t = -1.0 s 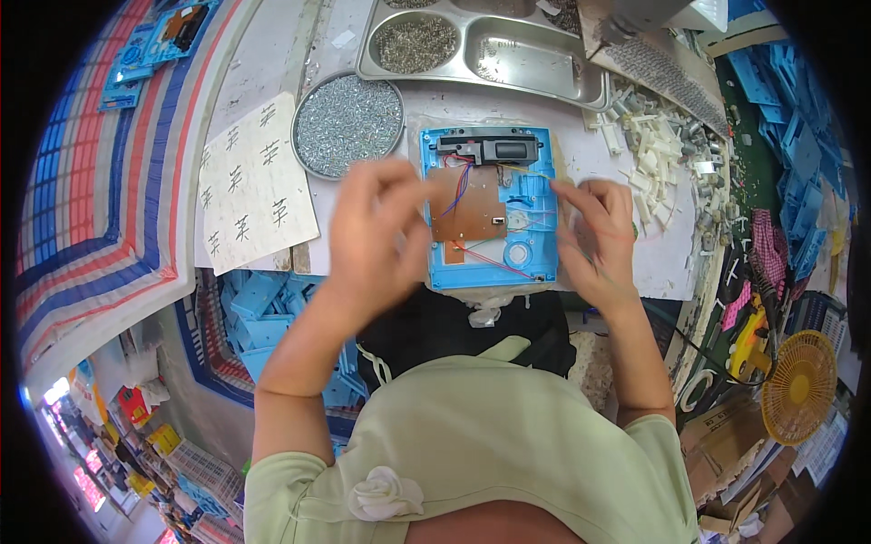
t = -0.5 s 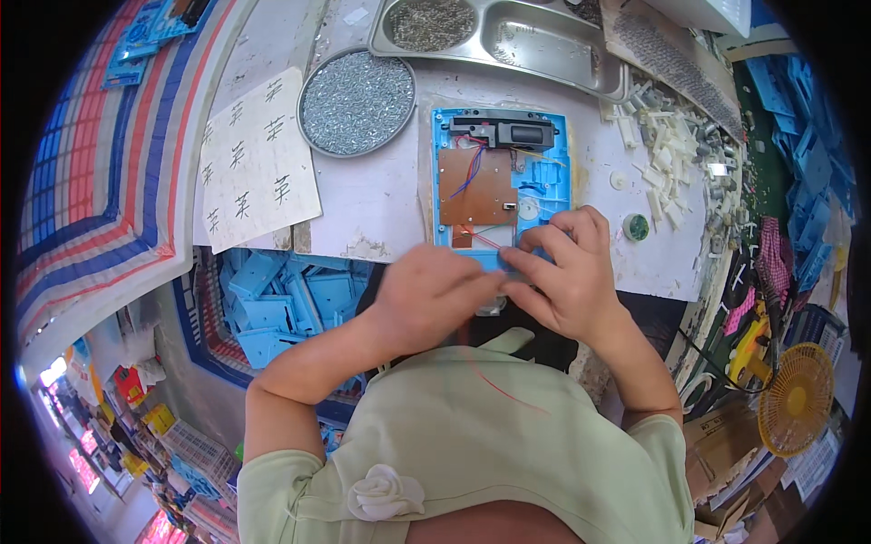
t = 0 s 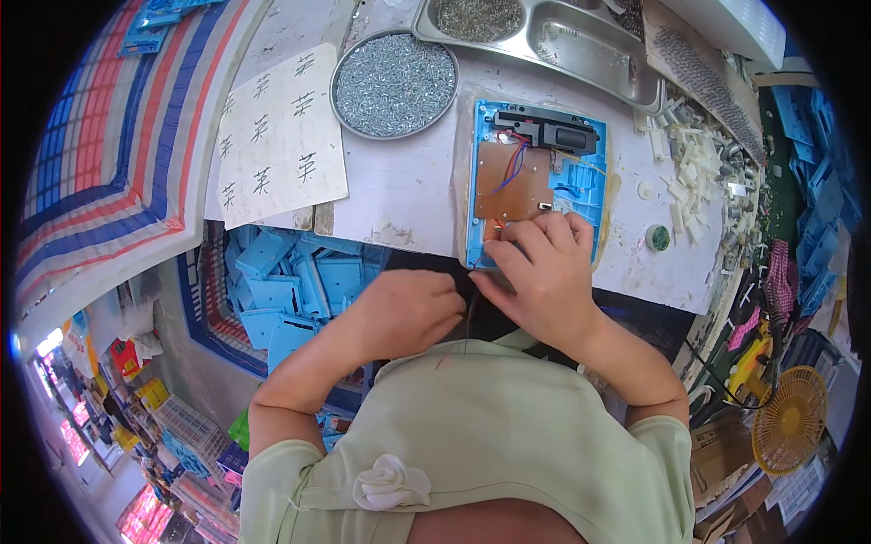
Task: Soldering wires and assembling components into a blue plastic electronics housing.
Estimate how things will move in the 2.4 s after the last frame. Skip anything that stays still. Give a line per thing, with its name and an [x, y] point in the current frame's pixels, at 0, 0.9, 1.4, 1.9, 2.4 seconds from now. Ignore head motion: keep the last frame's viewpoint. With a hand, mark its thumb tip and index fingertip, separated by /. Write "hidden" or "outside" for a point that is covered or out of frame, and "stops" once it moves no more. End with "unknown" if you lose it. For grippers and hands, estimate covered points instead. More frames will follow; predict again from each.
thin red and black wire pair: [467, 316] [481, 269] [471, 270] stops
small round black speaker: hidden hidden outside [556, 245] [554, 243]
left hand: [461, 313]/[461, 302] [477, 289]/[481, 275] [471, 282]/[480, 264] [469, 279]/[477, 259] [465, 281]/[474, 259]

